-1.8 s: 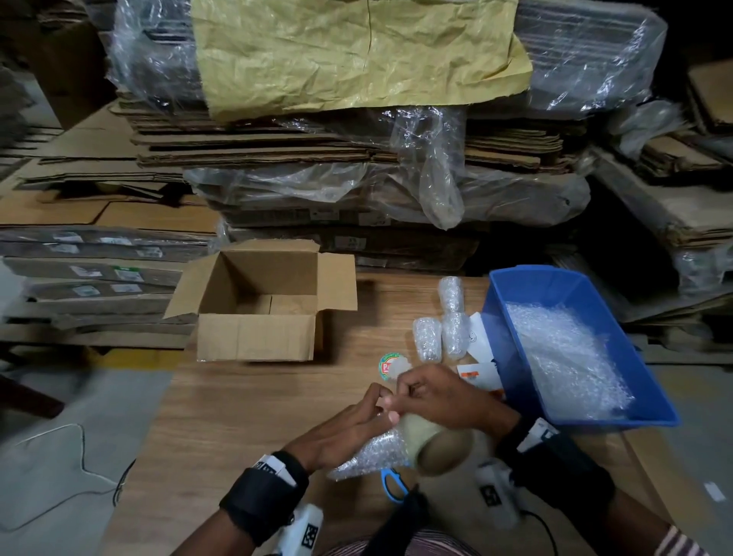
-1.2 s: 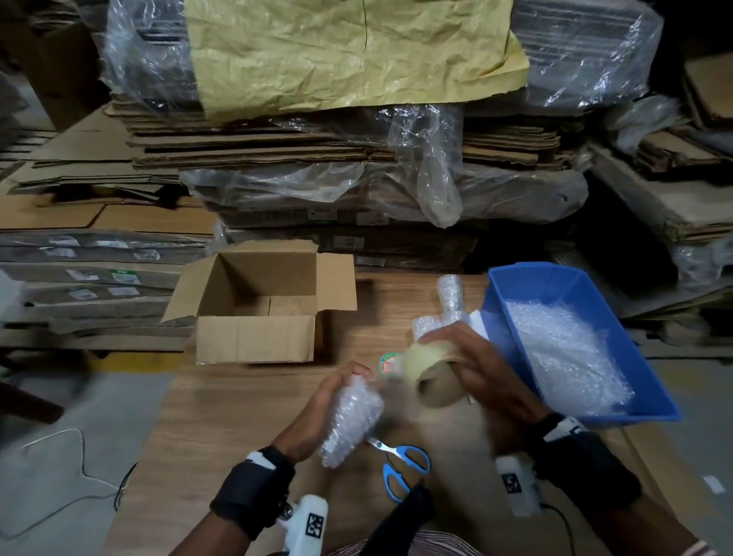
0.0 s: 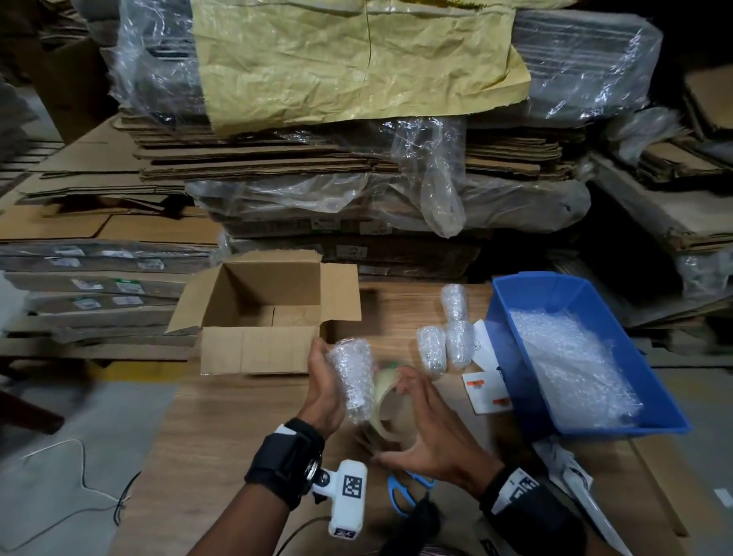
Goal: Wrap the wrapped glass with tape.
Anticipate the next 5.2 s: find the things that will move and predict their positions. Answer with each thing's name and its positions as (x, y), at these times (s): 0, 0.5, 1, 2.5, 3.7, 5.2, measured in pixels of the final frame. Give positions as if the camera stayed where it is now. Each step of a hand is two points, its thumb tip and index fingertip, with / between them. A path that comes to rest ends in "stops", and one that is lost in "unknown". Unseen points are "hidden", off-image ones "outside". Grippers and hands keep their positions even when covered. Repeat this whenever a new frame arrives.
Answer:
bubble-wrapped glass: (353, 376) (341, 367) (348, 362) (358, 353) (373, 398) (327, 383)
roll of clear tape: (389, 407) (387, 410) (384, 414) (405, 362) (421, 323) (373, 307)
left hand: (330, 342)/(367, 351) (296, 339)/(314, 341) (317, 336)/(324, 350) (369, 360)/(354, 322) (378, 400)/(379, 370) (320, 343)/(331, 331)

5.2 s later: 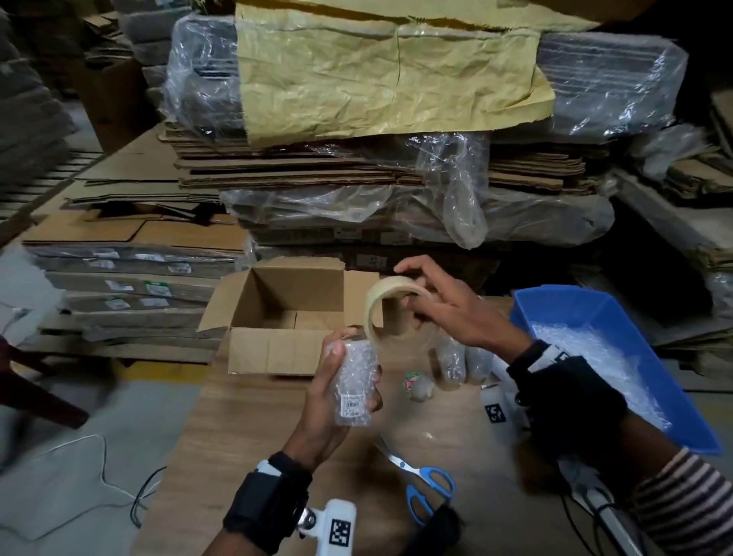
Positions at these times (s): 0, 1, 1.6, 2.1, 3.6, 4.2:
bubble-wrapped glass: (354, 383) (356, 355) (333, 345) (354, 348) (373, 417) (370, 379)
roll of clear tape: (400, 312) (403, 389) (418, 398) (400, 392) (451, 378) (422, 410)
left hand: (350, 344)/(358, 333) (385, 343)/(351, 326) (341, 318)/(343, 314) (341, 321)/(366, 329) (385, 397)/(396, 373) (376, 360)/(374, 344)
right hand: (403, 298)/(396, 273) (387, 398)/(375, 344) (416, 405)/(385, 357) (371, 403)/(389, 374) (442, 345)/(444, 363) (422, 407)/(390, 366)

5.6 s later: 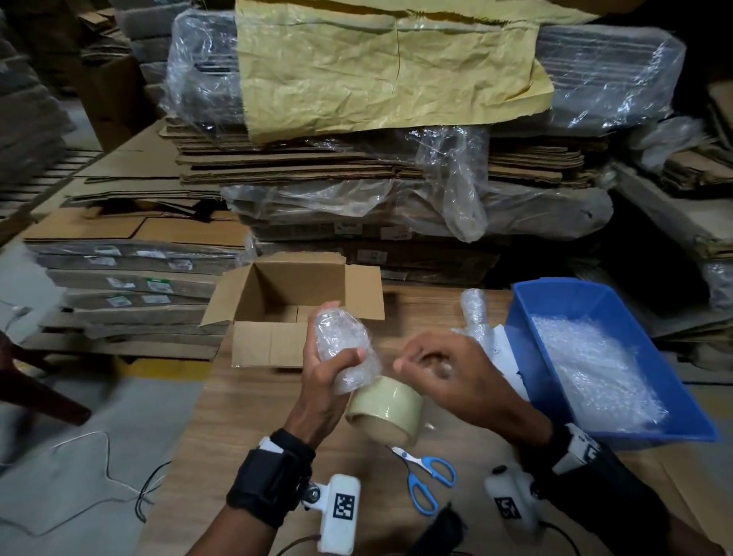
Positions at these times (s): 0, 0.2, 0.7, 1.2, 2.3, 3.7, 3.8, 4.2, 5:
bubble-wrapped glass: (346, 350) (349, 347) (337, 338) (352, 354) (360, 373) (346, 350) (349, 350) (367, 352) (376, 373)
roll of clear tape: (386, 412) (389, 427) (390, 395) (425, 386) (443, 352) (411, 407) (416, 403) (423, 387) (414, 388)
left hand: (364, 352)/(343, 304) (369, 351)/(360, 299) (347, 330)/(354, 313) (354, 349)/(349, 324) (383, 376)/(382, 374) (345, 316)/(352, 328) (343, 316)/(353, 327) (356, 331)/(360, 325) (363, 345)/(369, 350)
right hand: (397, 365)/(396, 360) (374, 372)/(368, 316) (369, 408)/(376, 337) (407, 362)/(402, 340) (448, 322)/(441, 337) (392, 417)/(388, 377) (389, 411)/(393, 378) (392, 385)/(416, 376) (386, 399)/(390, 358)

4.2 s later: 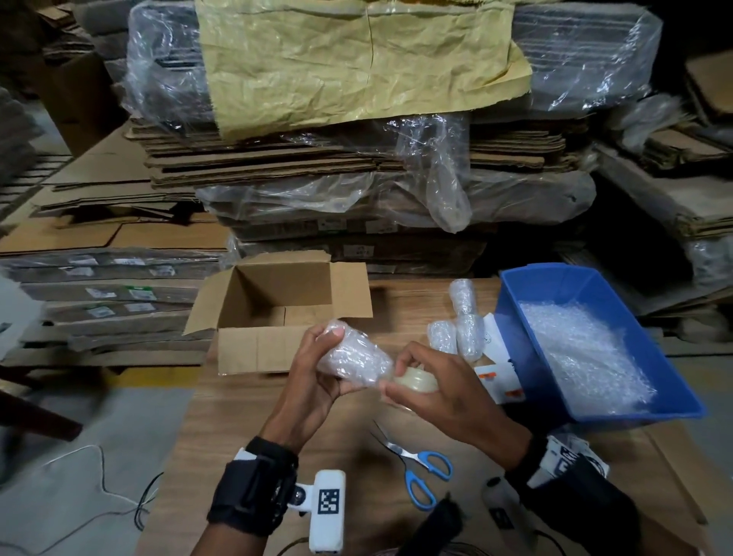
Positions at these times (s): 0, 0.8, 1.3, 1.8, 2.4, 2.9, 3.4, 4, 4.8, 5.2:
bubble-wrapped glass: (354, 354) (365, 375) (365, 375) (365, 382) (372, 385) (361, 360) (342, 341) (334, 345) (359, 384) (364, 384)
roll of clear tape: (412, 387) (404, 387) (434, 384) (441, 356) (436, 317) (388, 334) (367, 349) (384, 382) (409, 381) (405, 360)
left hand: (341, 334)/(346, 326) (350, 347)/(356, 351) (373, 353)/(361, 363) (356, 356)/(357, 359) (369, 359)/(370, 364) (355, 336)/(351, 340) (328, 311)/(330, 323) (315, 324)/(319, 337) (379, 399)/(365, 363) (362, 367)/(365, 370)
right hand: (381, 388)/(405, 376) (376, 400)/(379, 358) (416, 369)/(413, 338) (420, 391)/(444, 305) (424, 343)/(430, 246) (389, 319)/(397, 310) (368, 358)/(358, 342) (377, 388)/(390, 387) (398, 394)/(416, 371) (397, 365)/(411, 344)

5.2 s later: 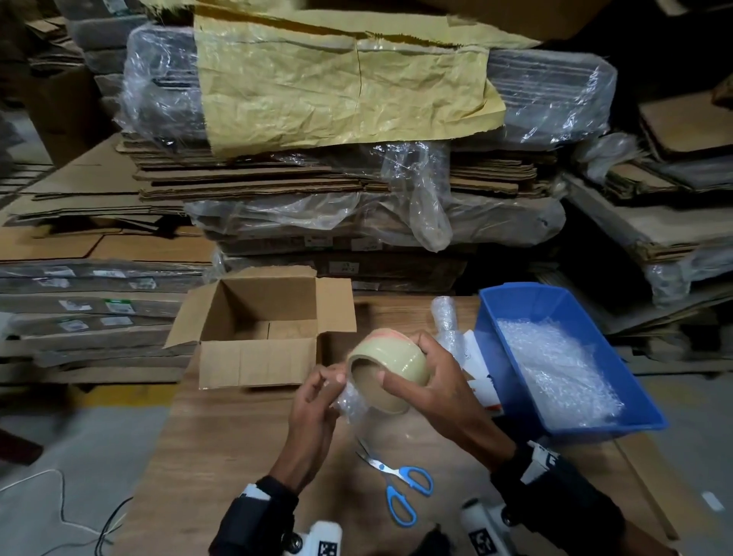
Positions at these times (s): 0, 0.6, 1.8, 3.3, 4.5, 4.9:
bubble-wrapped glass: (347, 395) (338, 381) (383, 386) (407, 358) (376, 369) (349, 347)
roll of clear tape: (387, 370) (377, 364) (376, 316) (368, 414) (357, 441) (383, 410)
left hand: (346, 379)/(348, 382) (344, 376)/(346, 357) (372, 418)/(357, 364) (393, 413)/(395, 365) (367, 381)/(367, 354) (351, 360)/(348, 343)
right hand: (379, 374)/(393, 355) (366, 381)/(381, 360) (383, 323)/(370, 298) (409, 358)/(389, 347) (373, 396)/(384, 325) (371, 423)/(383, 401)

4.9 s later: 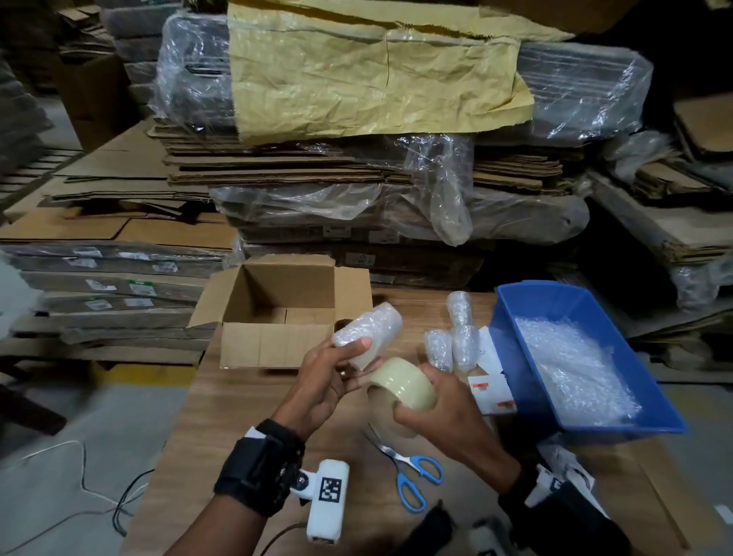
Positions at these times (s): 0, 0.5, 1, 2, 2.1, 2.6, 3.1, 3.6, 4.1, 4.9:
bubble-wrapped glass: (369, 334) (366, 336) (369, 344) (395, 375) (396, 381) (397, 393) (396, 390) (385, 371) (364, 359) (353, 426)
roll of clear tape: (401, 395) (418, 362) (409, 384) (416, 310) (412, 321) (410, 368) (408, 360) (405, 354) (412, 385) (399, 425)
left hand: (371, 345)/(367, 330) (370, 363)/(362, 326) (373, 369)/(354, 324) (380, 405)/(384, 348) (381, 407)/(385, 352) (386, 420)/(388, 368) (397, 411)/(388, 369) (391, 383)/(375, 371) (366, 349)/(365, 348) (376, 419)/(366, 403)
right hand: (390, 407)/(401, 387) (423, 358)/(415, 349) (400, 364)/(411, 388) (411, 305)/(407, 290) (404, 313)/(399, 306) (402, 419)/(382, 357) (401, 420)/(406, 381) (401, 401)/(418, 340) (406, 373)/(409, 380) (388, 447)/(399, 416)

